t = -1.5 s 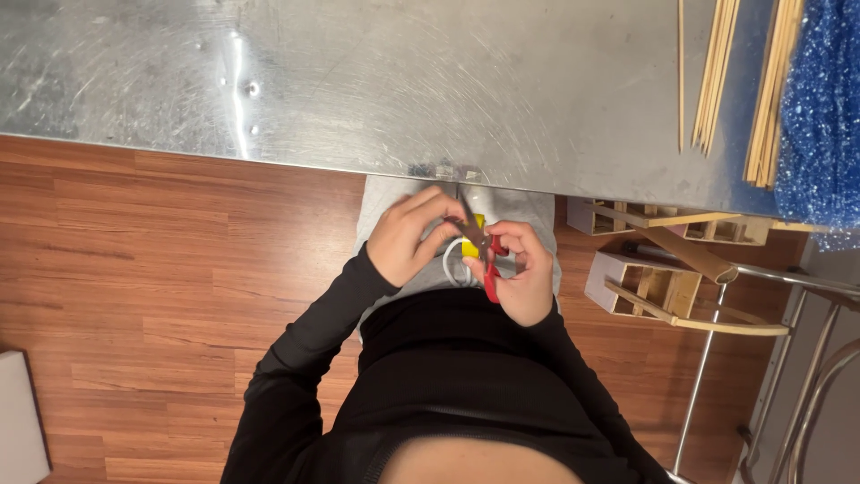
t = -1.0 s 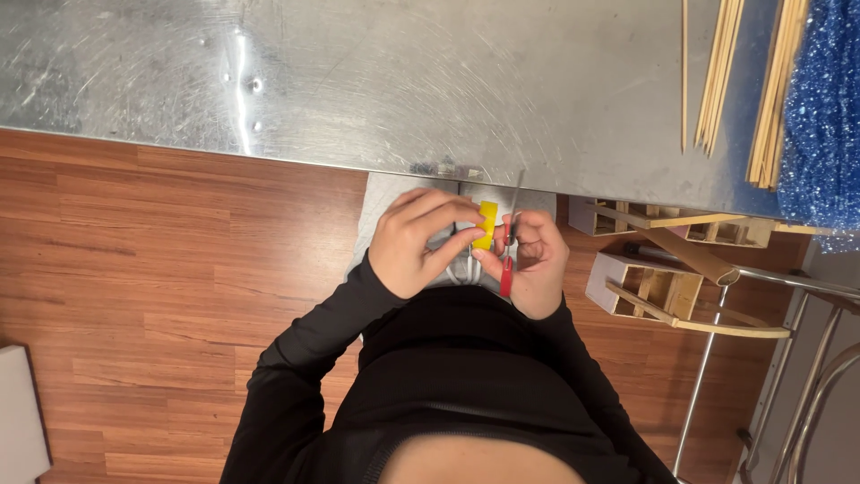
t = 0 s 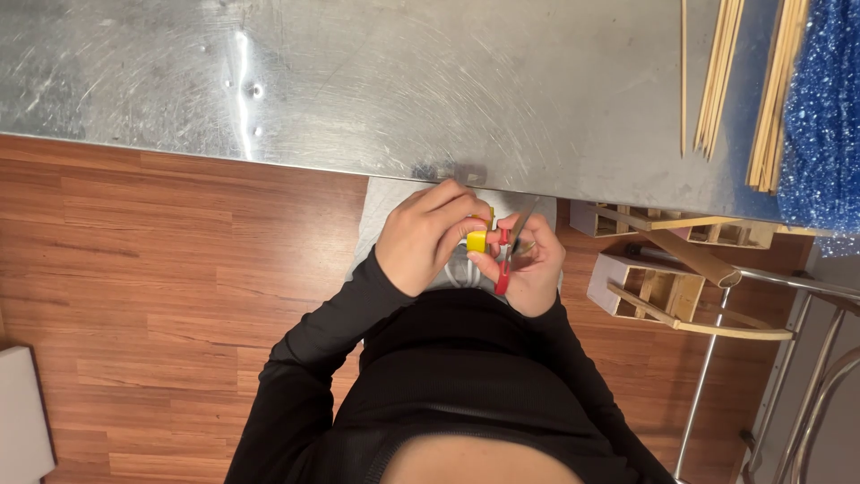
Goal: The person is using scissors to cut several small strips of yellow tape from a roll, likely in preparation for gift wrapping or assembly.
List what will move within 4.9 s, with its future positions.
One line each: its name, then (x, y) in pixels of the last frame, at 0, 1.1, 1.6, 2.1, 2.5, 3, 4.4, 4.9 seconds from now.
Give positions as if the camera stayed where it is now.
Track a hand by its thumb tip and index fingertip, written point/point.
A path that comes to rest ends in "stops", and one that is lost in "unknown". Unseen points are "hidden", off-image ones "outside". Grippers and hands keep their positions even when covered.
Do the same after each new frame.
red-handled scissors: (511, 246) (503, 245) (503, 237) (517, 234) (513, 232) (520, 226) (545, 232) (508, 231)
small yellow tape roll: (478, 234) (475, 236) (474, 238) (488, 225) (486, 222) (490, 230) (508, 218) (500, 234)
left hand: (487, 221)/(487, 223) (487, 217)/(474, 209) (479, 221)/(468, 222) (497, 222)/(506, 202) (500, 205)/(487, 200) (491, 186)/(504, 168) (521, 199)/(527, 183) (526, 82)/(534, 98)
right hand: (468, 257)/(502, 224) (468, 257)/(494, 222) (463, 263)/(492, 225) (476, 252)/(509, 213) (475, 246)/(512, 209) (483, 249)/(516, 211) (488, 245)/(541, 210) (479, 257)/(517, 216)

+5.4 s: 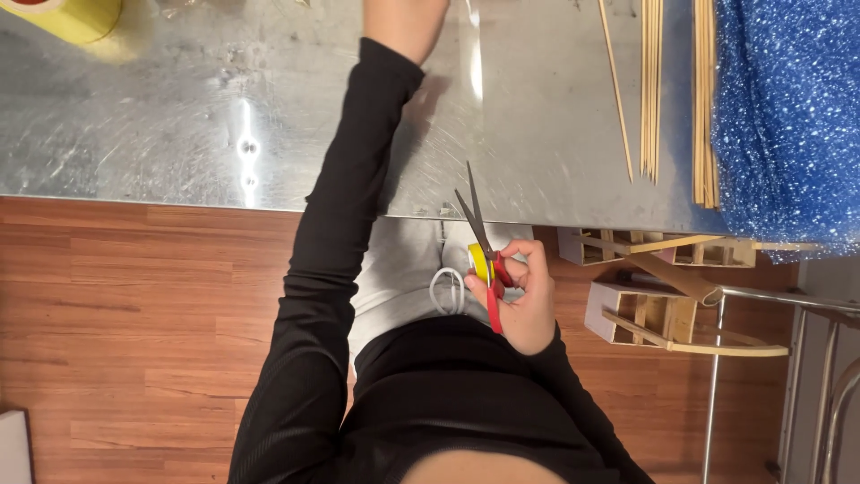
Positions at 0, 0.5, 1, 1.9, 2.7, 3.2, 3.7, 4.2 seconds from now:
red-handled scissors: (485, 249) (478, 286) (481, 298) (553, 260) (513, 290) (469, 263) (430, 239) hidden
small yellow tape roll: (480, 262) (483, 281) hidden hidden hidden hidden (404, 236) (404, 236)
left hand: outside/(455, 16) (475, 72)/(486, 86) (519, 254)/(525, 257) (504, 305)/(508, 312) (501, 263)/(507, 274) (524, 293)/(531, 293) (537, 326)/(541, 330) (494, 281)/(503, 283)
right hand: (467, 279)/(503, 262) (466, 312)/(494, 291) (494, 309)/(479, 279) (531, 284)/(522, 253) (517, 262)/(537, 263) (506, 269)/(519, 260) (508, 265)/(517, 262) (504, 271)/(511, 274)

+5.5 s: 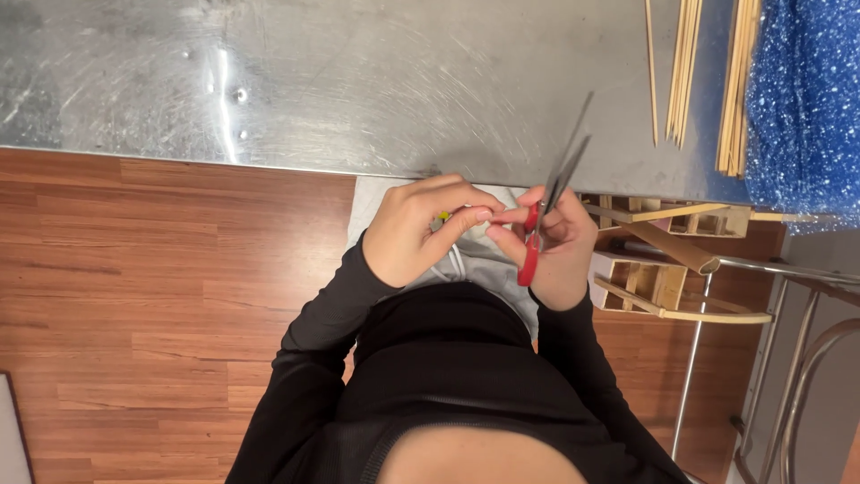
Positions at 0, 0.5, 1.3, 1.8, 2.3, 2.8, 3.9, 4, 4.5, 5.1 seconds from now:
red-handled scissors: (546, 204) (610, 222) (551, 208) (514, 156) (376, 33) (366, 25) (446, 206) (441, 218) (414, 205) (436, 231)
small yellow tape roll: (442, 215) hidden hidden (419, 179) (293, 63) (276, 32) stops
strip of clear tape: (486, 226) (528, 255) (493, 231) (464, 182) (337, 91) (326, 76) (374, 191) (381, 182) (391, 192) (401, 201)
left hand: (488, 210)/(502, 213) (466, 227)/(466, 211) (449, 210)/(458, 191) (450, 200)/(408, 121) (309, 69)/(253, 10) (294, 45)/outside (369, 196)/(370, 184) (378, 184)/(379, 177) (386, 177)/(392, 188) (407, 190)/(405, 187)
right hand: (483, 231)/(521, 203) (528, 252)/(566, 221) (496, 238)/(525, 205) (460, 200)/(487, 157) (337, 100)/(351, 54) (329, 90)/(342, 46) (417, 248)/(427, 214) (414, 253)/(424, 215) (402, 242)/(413, 207) (447, 278)/(443, 233)

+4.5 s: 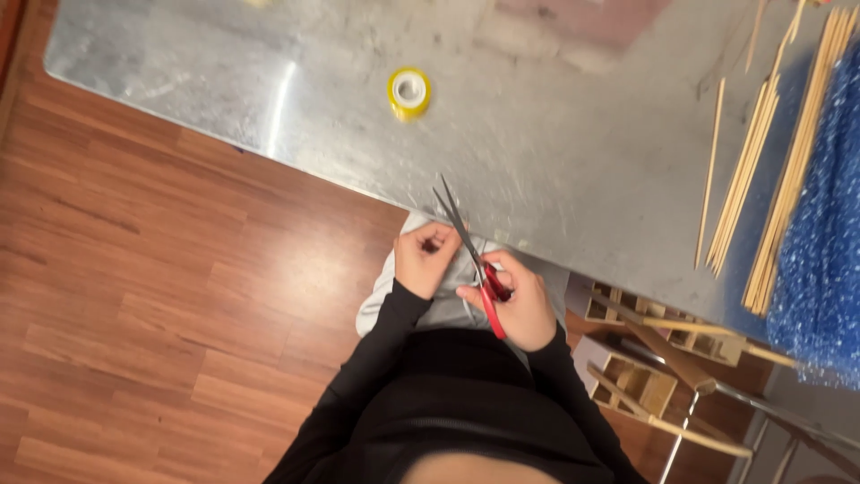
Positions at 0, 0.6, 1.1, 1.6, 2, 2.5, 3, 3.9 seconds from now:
red-handled scissors: (478, 263) (487, 290) (527, 295) (508, 286) (507, 287) (488, 326) (492, 297) (485, 287)
strip of clear tape: (461, 246) (460, 254) (458, 261) (450, 265) (450, 263) (413, 243) (417, 230) (425, 266)
left hand: (457, 231)/(458, 242) (469, 247)/(466, 243) (459, 255)/(459, 250) (453, 265)/(455, 259) (454, 263)/(456, 261) (410, 230)/(420, 218) (428, 220)/(391, 201) (425, 264)/(431, 270)
right hand: (459, 293)/(476, 265) (487, 335)/(491, 293) (531, 339)/(537, 301) (512, 328)/(510, 290) (516, 325)/(515, 288) (507, 374)/(489, 323) (506, 343)/(498, 298) (492, 330)/(491, 292)

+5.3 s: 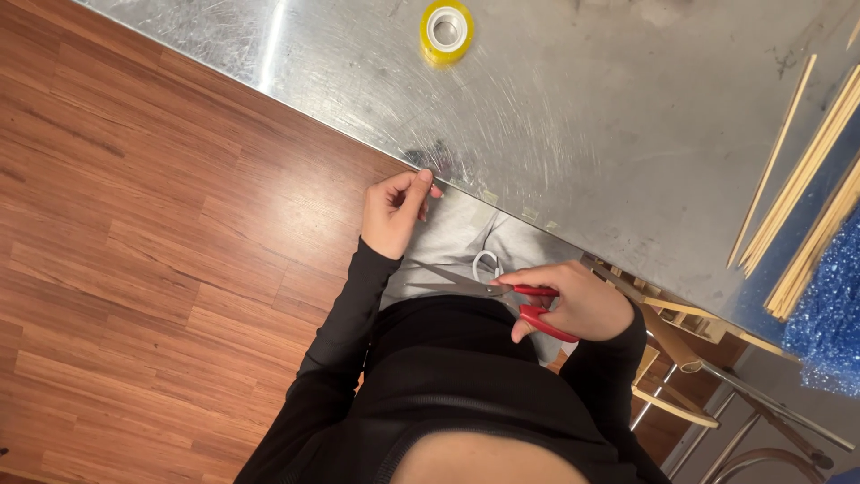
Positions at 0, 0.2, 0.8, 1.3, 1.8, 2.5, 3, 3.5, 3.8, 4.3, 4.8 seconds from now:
red-handled scissors: (489, 289) (495, 278) (495, 256) (479, 247) (475, 248) (415, 242) (440, 228) (458, 241) (484, 248) (465, 240) (464, 244)
strip of clear tape: (431, 184) (434, 182) (419, 207) (411, 208) (413, 215) (399, 182) (400, 188) (400, 194) (401, 197) (391, 197) (387, 201)
left hand: (429, 173)/(440, 196) (434, 172)/(438, 199) (415, 197)/(422, 190) (411, 205)/(411, 198) (412, 214)/(415, 208) (397, 171)/(399, 166) (413, 158)/(383, 173) (404, 177)/(395, 170) (398, 192)/(398, 182) (393, 196)/(397, 193) (382, 196)/(388, 194)
right hand: (506, 344)/(495, 287) (511, 330)/(500, 276) (495, 305)/(500, 268) (477, 290)/(486, 254) (474, 288)/(477, 247) (417, 292)/(422, 249) (432, 276)/(443, 232) (458, 290)/(466, 250) (484, 294)/(496, 264) (460, 279)/(466, 246) (459, 282)/(459, 243)

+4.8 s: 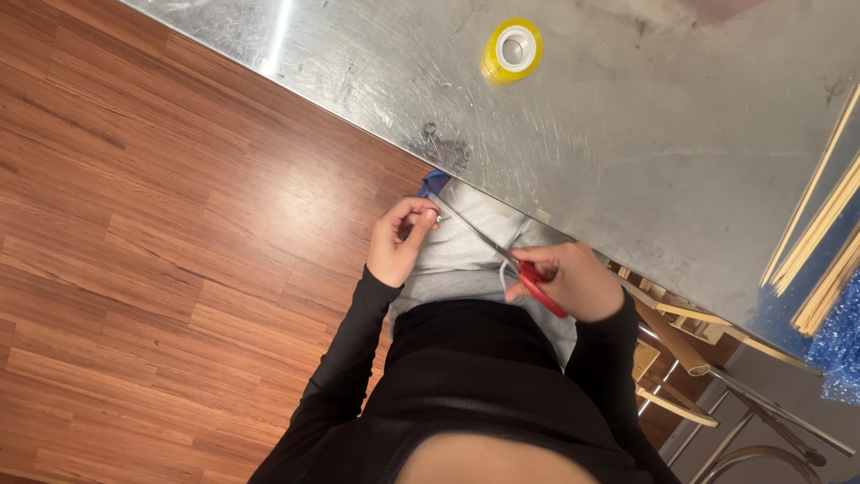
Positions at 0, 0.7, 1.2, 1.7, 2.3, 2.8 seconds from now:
red-handled scissors: (511, 259) (499, 243) (513, 240) (519, 244) (511, 243) (507, 218)
strip of clear tape: (438, 216) (430, 168) (432, 162) (428, 169) hidden hidden
left hand: (434, 211)/(439, 209) (435, 164)/(435, 158) (435, 161)/(394, 129) (419, 160)/(390, 144) (417, 200)/(418, 199) (487, 188)/(504, 200)
right hand: (506, 297)/(504, 257) (501, 295)/(512, 254) (514, 291)/(525, 254) (515, 292)/(522, 258) (508, 288)/(515, 246) (488, 277)/(532, 224)

